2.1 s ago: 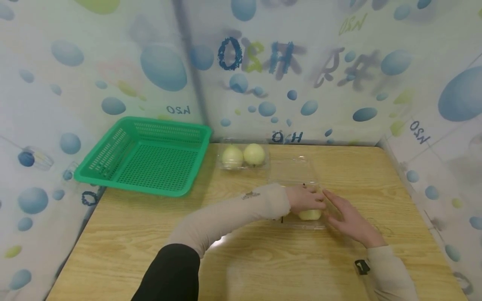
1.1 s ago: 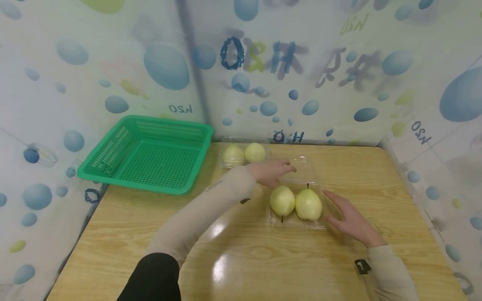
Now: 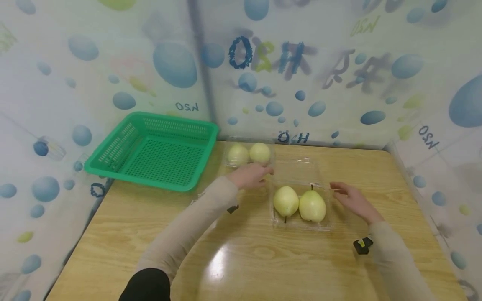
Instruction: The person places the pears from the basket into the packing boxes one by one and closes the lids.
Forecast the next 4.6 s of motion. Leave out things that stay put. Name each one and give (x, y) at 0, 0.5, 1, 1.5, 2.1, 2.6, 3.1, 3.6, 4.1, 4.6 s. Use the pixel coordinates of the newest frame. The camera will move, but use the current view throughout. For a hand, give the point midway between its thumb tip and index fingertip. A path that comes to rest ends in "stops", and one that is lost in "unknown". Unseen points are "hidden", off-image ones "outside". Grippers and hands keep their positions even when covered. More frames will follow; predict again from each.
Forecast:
left hand: (265, 179) (262, 179) (270, 179) (276, 168) (278, 168) (281, 163) (286, 162) (290, 185) (286, 198) (285, 202)
right hand: (328, 188) (323, 182) (326, 180) (334, 182) (331, 207) (327, 217) (323, 214) (322, 213) (325, 213) (326, 209)

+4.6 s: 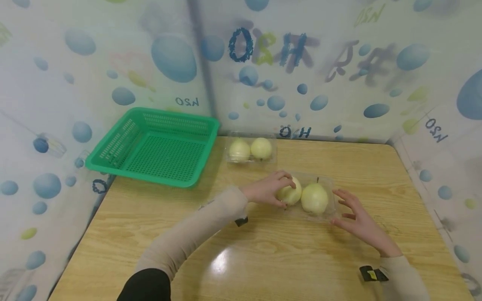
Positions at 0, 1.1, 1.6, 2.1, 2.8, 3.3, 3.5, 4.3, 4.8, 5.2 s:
left hand: (287, 198) (280, 186) (280, 186) (278, 186) (278, 186) (278, 186) (278, 186) (270, 191) stops

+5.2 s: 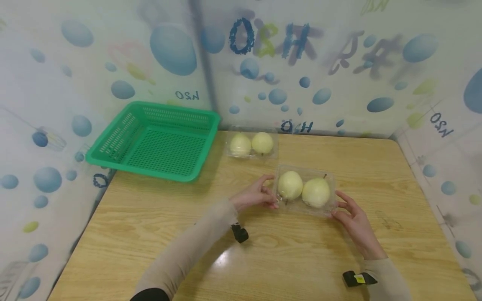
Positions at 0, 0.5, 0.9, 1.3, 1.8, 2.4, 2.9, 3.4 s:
clear plastic clamshell box: (305, 190) (305, 190) (306, 188) (308, 184) (308, 182) (307, 178) (306, 163) hidden
yellow pear: (316, 192) (316, 191) (317, 188) (319, 184) (319, 183) (318, 179) (316, 164) hidden
left hand: (271, 188) (272, 187) (273, 186) (275, 184) (274, 187) (264, 191) (250, 191) unknown
right hand: (331, 200) (332, 198) (332, 195) (334, 191) (329, 191) (318, 184) (316, 167) unknown

